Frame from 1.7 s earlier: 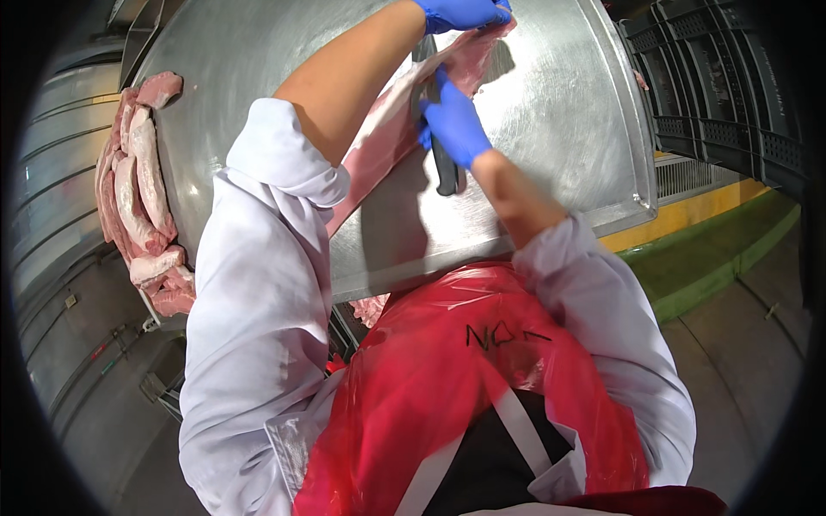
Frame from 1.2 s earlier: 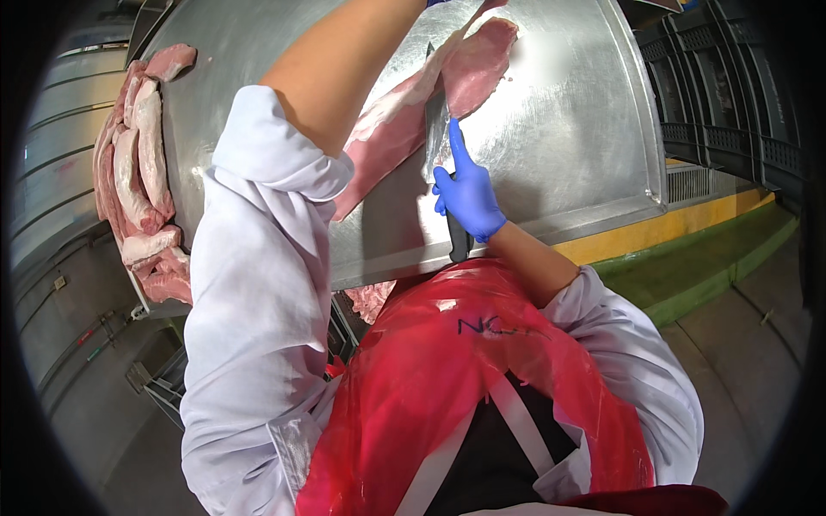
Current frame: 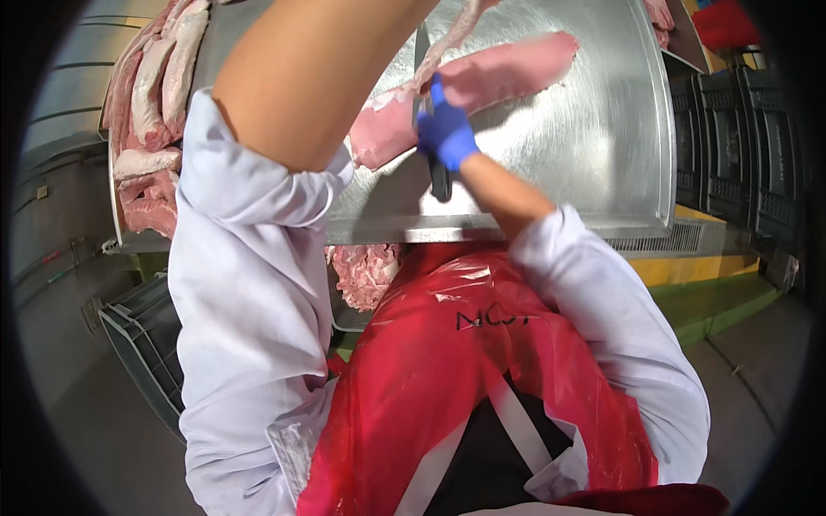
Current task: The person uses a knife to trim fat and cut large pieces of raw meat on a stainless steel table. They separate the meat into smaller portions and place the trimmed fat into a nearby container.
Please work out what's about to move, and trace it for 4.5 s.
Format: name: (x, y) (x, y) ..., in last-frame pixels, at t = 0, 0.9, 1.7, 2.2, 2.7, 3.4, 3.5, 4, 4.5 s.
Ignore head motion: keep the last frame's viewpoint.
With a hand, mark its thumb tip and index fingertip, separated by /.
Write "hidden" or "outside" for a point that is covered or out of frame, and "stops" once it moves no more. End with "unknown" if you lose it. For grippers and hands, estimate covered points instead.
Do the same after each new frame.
black-handled butcher knife: (427, 114) (389, 181) (548, 44) (552, 27) (528, 93) (514, 160) (512, 150) (491, 168) (586, 132)
long pink pork loin: (462, 88) (456, 93) (483, 106) (506, 107) (499, 115) (486, 127) (482, 128) (507, 124) (507, 124)
right hand: (425, 129)/(436, 85) (392, 180)/(378, 141) (546, 45)/(562, 23) (546, 37)/(560, 13) (528, 100)/(528, 69) (514, 159)/(516, 119) (511, 155)/(514, 115) (489, 164)/(486, 129) (585, 150)/(588, 117)

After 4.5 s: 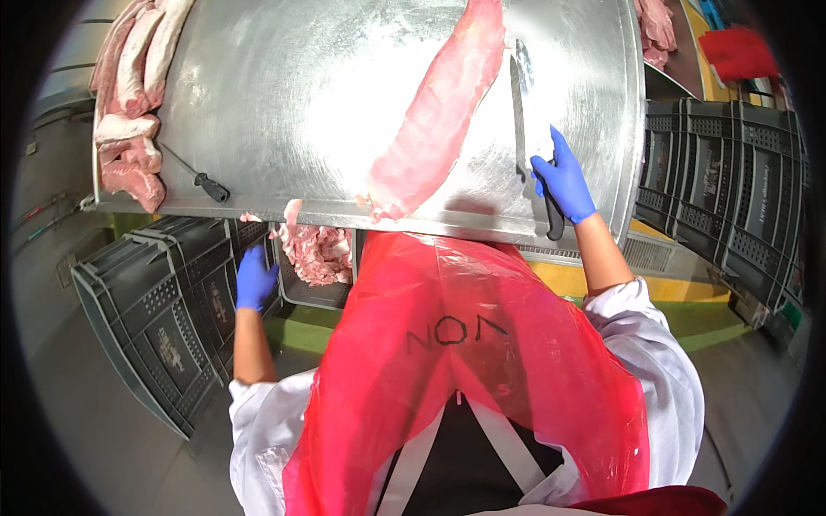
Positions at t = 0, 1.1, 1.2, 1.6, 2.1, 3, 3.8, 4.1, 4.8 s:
black-handled butcher knife: (539, 139) (461, 86) (472, 114) (463, 190) (510, 139) (503, 213) (570, 156) (544, 102) (527, 221)
long pink pork loin: (441, 114) (441, 114) (441, 114) (441, 114) (441, 114) (441, 114) (508, 90) (529, 86) (490, 67)
left hand: (280, 249)/(273, 246) (439, 86)/(435, 90) (441, 83)/(437, 87) (370, 114)/(373, 110) (392, 125)/(393, 98) (323, 144)/(325, 152) (510, 60)/(477, 41) (538, 35)/(508, 15) (506, 24)/outside
right hand: (534, 158)/(546, 124) (462, 92)/(469, 54) (471, 116)/(471, 77) (473, 198)/(462, 154) (515, 153)/(520, 110) (518, 228)/(505, 178) (567, 166)/(579, 136) (544, 105)/(555, 82) (520, 237)/(547, 206)

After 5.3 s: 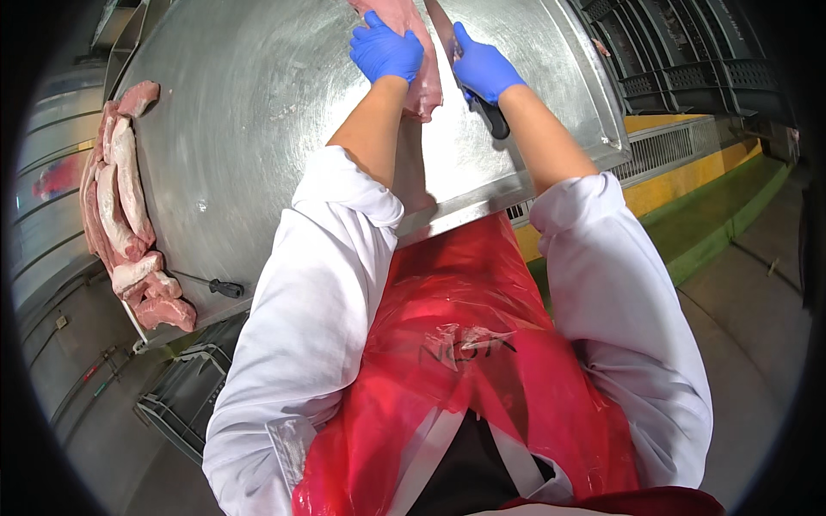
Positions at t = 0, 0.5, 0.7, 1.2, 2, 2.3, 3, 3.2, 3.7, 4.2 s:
black-handled butcher knife: (462, 64) (512, 173) (502, 128) (516, 177) (535, 83) (443, 35) (502, 111) (544, 109) (591, 98) (466, 56)
long pink pork loin: (410, 39) (348, 44) (343, 39) (330, 27) (321, 39) (321, 39) (321, 39) (321, 39) (339, 6) hidden
pink pork loin half: hidden hidden hidden hidden hidden hidden (282, 100) outside hidden hidden
left hand: (411, 34)/(365, 17) (346, 60)/(322, 47) (345, 71)/(337, 55) (335, 74)/(331, 70) (324, 261)/(322, 262) (315, 276)/(304, 277) (267, 63)/(277, 67) outside outside (195, 57)/(185, 47)
right hand: (466, 60)/(462, 25) (528, 205)/(531, 154) (510, 145)/(509, 94) (535, 190)/(513, 147) (563, 109)/(539, 64) (470, 50)/(436, 11) (519, 132)/(505, 86) (559, 136)/(555, 89) (597, 130)/(601, 92) (475, 79)/(482, 41)

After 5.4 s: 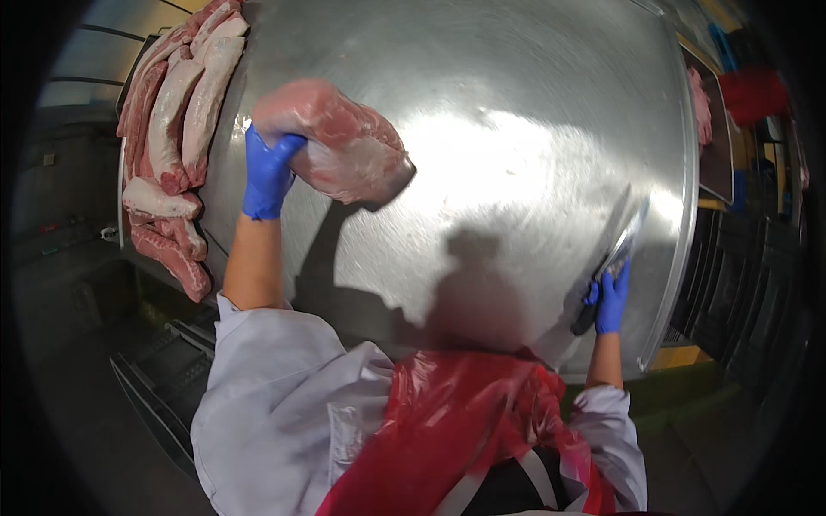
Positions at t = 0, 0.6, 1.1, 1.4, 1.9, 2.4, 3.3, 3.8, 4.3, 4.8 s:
black-handled butcher knife: (613, 264) (538, 214) (541, 198) (534, 200) (548, 231) (545, 269) (524, 322) (606, 364) (629, 314) (556, 285)
short thick pork piece with white membrane: (336, 139) (481, 212) (492, 215) (503, 227) (503, 227) (503, 227) (503, 227) (485, 220) (518, 252) (520, 290)
left hand: (305, 134)/(307, 105) (476, 195)/(466, 158) (490, 211)/(471, 179) (504, 209)/(492, 173) (509, 207)/(502, 171) (505, 205)/(499, 170) (507, 241)/(508, 207) (490, 223)/(474, 193) (524, 272)/(518, 251) (494, 306)/(500, 294)
right hand: (605, 275)/(620, 258) (535, 229)/(553, 187) (538, 198)/(555, 159) (537, 207)/(545, 163) (550, 222)/(552, 186) (549, 268)/(551, 231) (523, 320)/(531, 285) (599, 382)/(620, 347) (624, 329)/(641, 290) (557, 294)/(563, 249)

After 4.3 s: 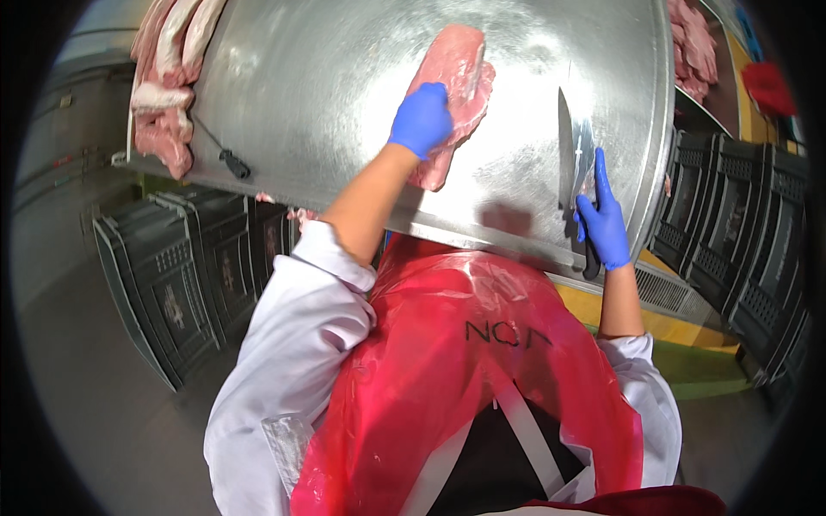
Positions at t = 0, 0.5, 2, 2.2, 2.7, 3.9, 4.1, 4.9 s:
black-handled butcher knife: (587, 181) (482, 124) (433, 106) (401, 136) (400, 155) (533, 167) (565, 193) (526, 111)
short thick pork piece with white membrane: (449, 101) (429, 112) (407, 99) (406, 93) (406, 93) (411, 90) (413, 90) (458, 91)
left hand: (452, 117)/(448, 98) (398, 126)/(406, 116) (405, 167)/(389, 152) (385, 153)/(380, 146) (383, 157)/(381, 154) (428, 123)/(387, 89) (398, 104)/(395, 97) (454, 102)/(452, 93)
right hand: (582, 199)/(601, 153) (482, 132)/(486, 85) (438, 114)/(417, 74) (409, 147)/(397, 103) (418, 170)/(397, 134) (535, 188)/(543, 137) (559, 206)/(575, 159) (521, 130)/(536, 87)

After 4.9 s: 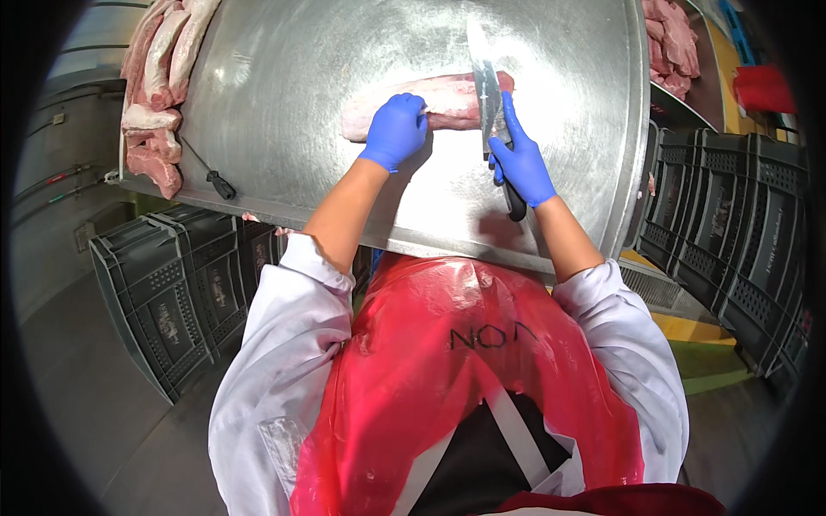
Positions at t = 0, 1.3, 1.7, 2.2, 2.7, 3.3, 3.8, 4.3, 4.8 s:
black-handled butcher knife: (494, 123) (388, 154) (460, 175) (547, 172) (544, 163) (497, 119) (479, 136) (484, 117) (461, 116)
thin curled strip of fat: hidden (336, 74) (236, 210) hidden hidden hidden hidden hidden hidden
left hand: (425, 117)/(422, 108) (326, 55)/(335, 50) (227, 228)/(224, 225) (487, 120)/(484, 107) (476, 108)/(471, 110) (478, 104)/(473, 106) (466, 68)/(462, 76) (433, 116)/(427, 110) (444, 104)/(437, 109)
right hand: (490, 142)/(504, 97) (386, 154)/(379, 116) (455, 198)/(476, 154) (534, 189)/(569, 158) (539, 160)/(559, 121) (502, 142)/(499, 105) (486, 154)/(485, 111) (483, 132)/(493, 91) (458, 141)/(467, 100)

